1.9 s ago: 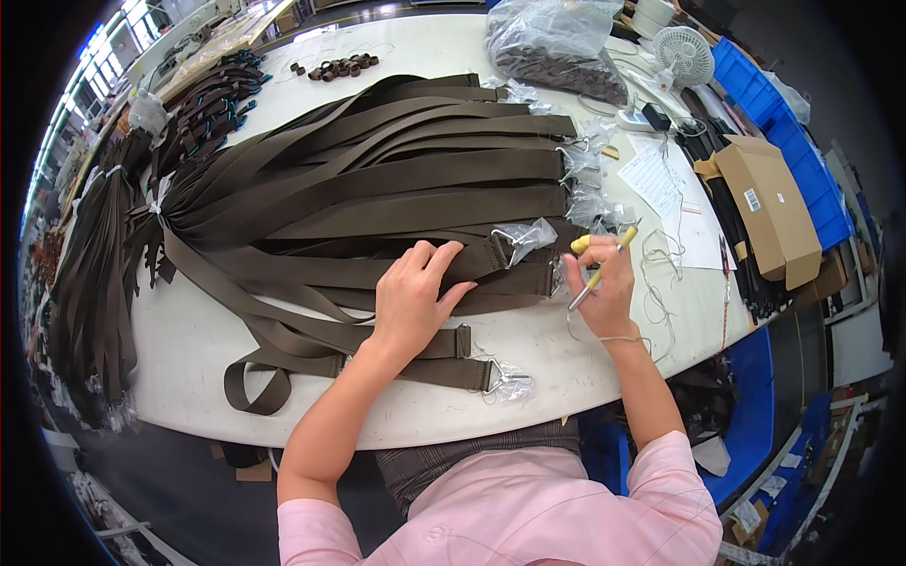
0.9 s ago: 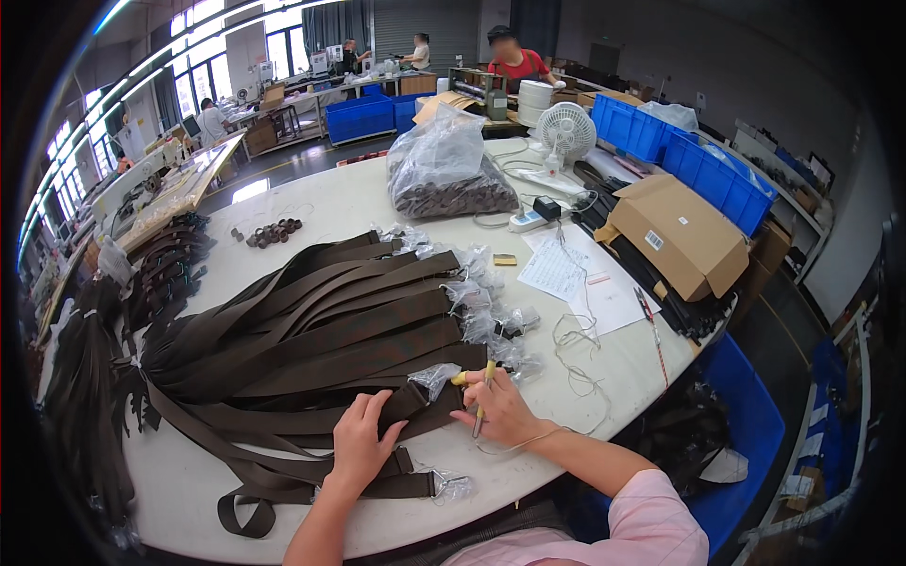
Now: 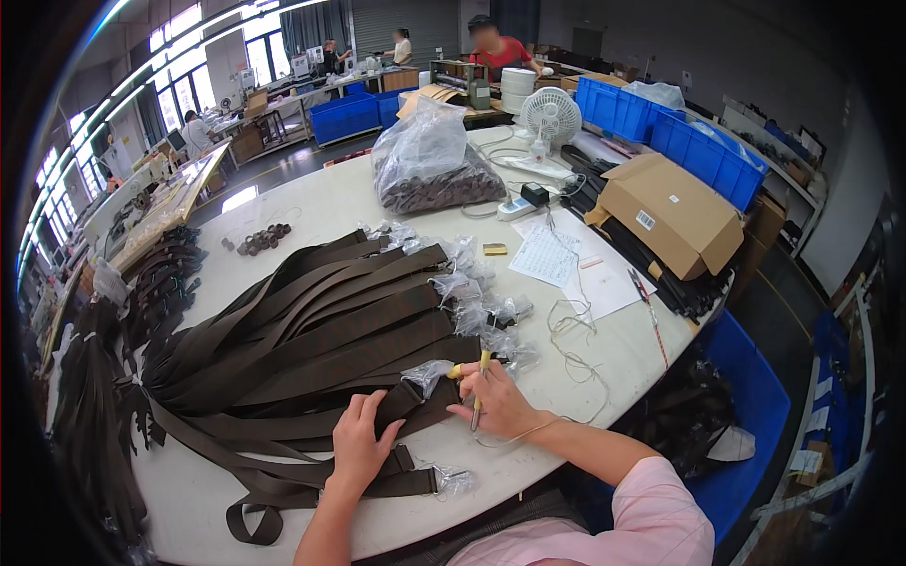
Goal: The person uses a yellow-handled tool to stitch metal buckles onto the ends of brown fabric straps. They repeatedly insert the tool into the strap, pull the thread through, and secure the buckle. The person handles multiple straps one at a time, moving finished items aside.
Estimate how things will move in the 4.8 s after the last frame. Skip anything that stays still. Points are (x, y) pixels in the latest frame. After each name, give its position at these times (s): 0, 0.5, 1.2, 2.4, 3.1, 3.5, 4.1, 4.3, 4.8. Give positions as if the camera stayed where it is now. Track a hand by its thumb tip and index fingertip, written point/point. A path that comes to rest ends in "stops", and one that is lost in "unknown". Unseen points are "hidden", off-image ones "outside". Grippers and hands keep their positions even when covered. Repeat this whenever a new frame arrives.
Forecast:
yellow-handled corded pen tool: (480, 389) (480, 389) (481, 389) (483, 386) (489, 384) (486, 363) (450, 375) (463, 354) (447, 384)
brown strap with plastic-wrapped metal buckle: (395, 400) (395, 402) (395, 402) (398, 403) (404, 375) (397, 368) (400, 382) stops
left hand: (399, 424)/(383, 394) (400, 424)/(383, 394) (402, 425)/(385, 395) (401, 425)/(385, 394) (389, 392)/(390, 358) (395, 392)/(384, 356) (399, 406)/(385, 368) stops
right hand: (453, 409)/(466, 391) (453, 409)/(465, 390) (453, 410)/(466, 389) (454, 407)/(468, 386) (458, 392)/(473, 381) (454, 374)/(470, 361) (423, 377)/(432, 370) (436, 358)/(447, 352) (419, 390)/(430, 385)

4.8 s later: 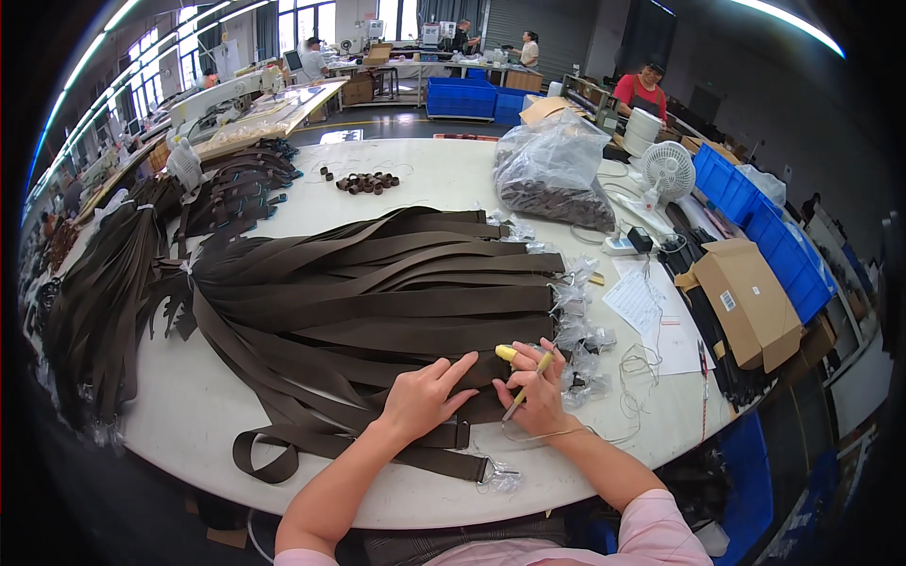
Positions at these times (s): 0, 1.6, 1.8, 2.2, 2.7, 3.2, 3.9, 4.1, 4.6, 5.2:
yellow-handled corded pen tool: (527, 386) (514, 393) (516, 393) (519, 391) (518, 395) (514, 396) (518, 396) (520, 396) (529, 397) (569, 386)
left hand: (471, 393)/(474, 353) (476, 397)/(474, 356) (475, 398)/(474, 357) (473, 396)/(474, 355) (474, 397)/(474, 355) (472, 397)/(476, 357) (475, 397)/(474, 359) (474, 396)/(471, 357) (475, 398)/(471, 359) (529, 429)/(525, 411)
right hand: (496, 383)/(513, 382) (493, 398)/(497, 399) (494, 399)/(498, 399) (494, 393)/(498, 391) (499, 397)/(499, 397) (497, 399)/(498, 401) (496, 400)/(498, 402) (498, 399)/(500, 401) (503, 388)/(497, 376) (548, 369)/(543, 361)

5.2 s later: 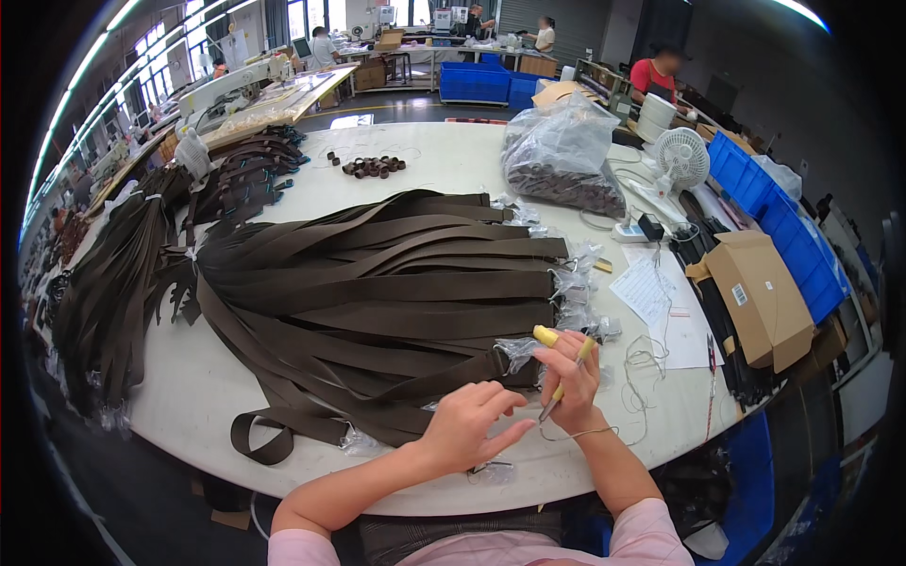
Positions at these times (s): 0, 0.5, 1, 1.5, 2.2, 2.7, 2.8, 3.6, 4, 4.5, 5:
yellow-handled corded pen tool: (566, 378) (563, 377) (571, 366) (523, 374) (545, 370) (539, 379) (540, 379) (537, 377) (537, 375) (547, 371) (547, 360)
left hand: (523, 421)/(520, 402) (547, 423)/(531, 412) (534, 405)/(522, 393) (476, 383)/(466, 350) (469, 359)/(476, 367) (476, 360)/(473, 371) (476, 361)/(471, 373) (472, 362)/(471, 368) (472, 363)/(471, 369) (468, 352)/(470, 365) (473, 370)/(471, 348)
right hand: (546, 359)/(539, 351) (535, 367)/(532, 356) (540, 366)/(535, 345) (502, 379)/(492, 369) (509, 372)/(523, 376) (501, 377)/(513, 386) (500, 378)/(513, 387) (507, 375)/(514, 386) (509, 372)/(516, 383) (508, 375)/(522, 378) (513, 362)/(523, 367)

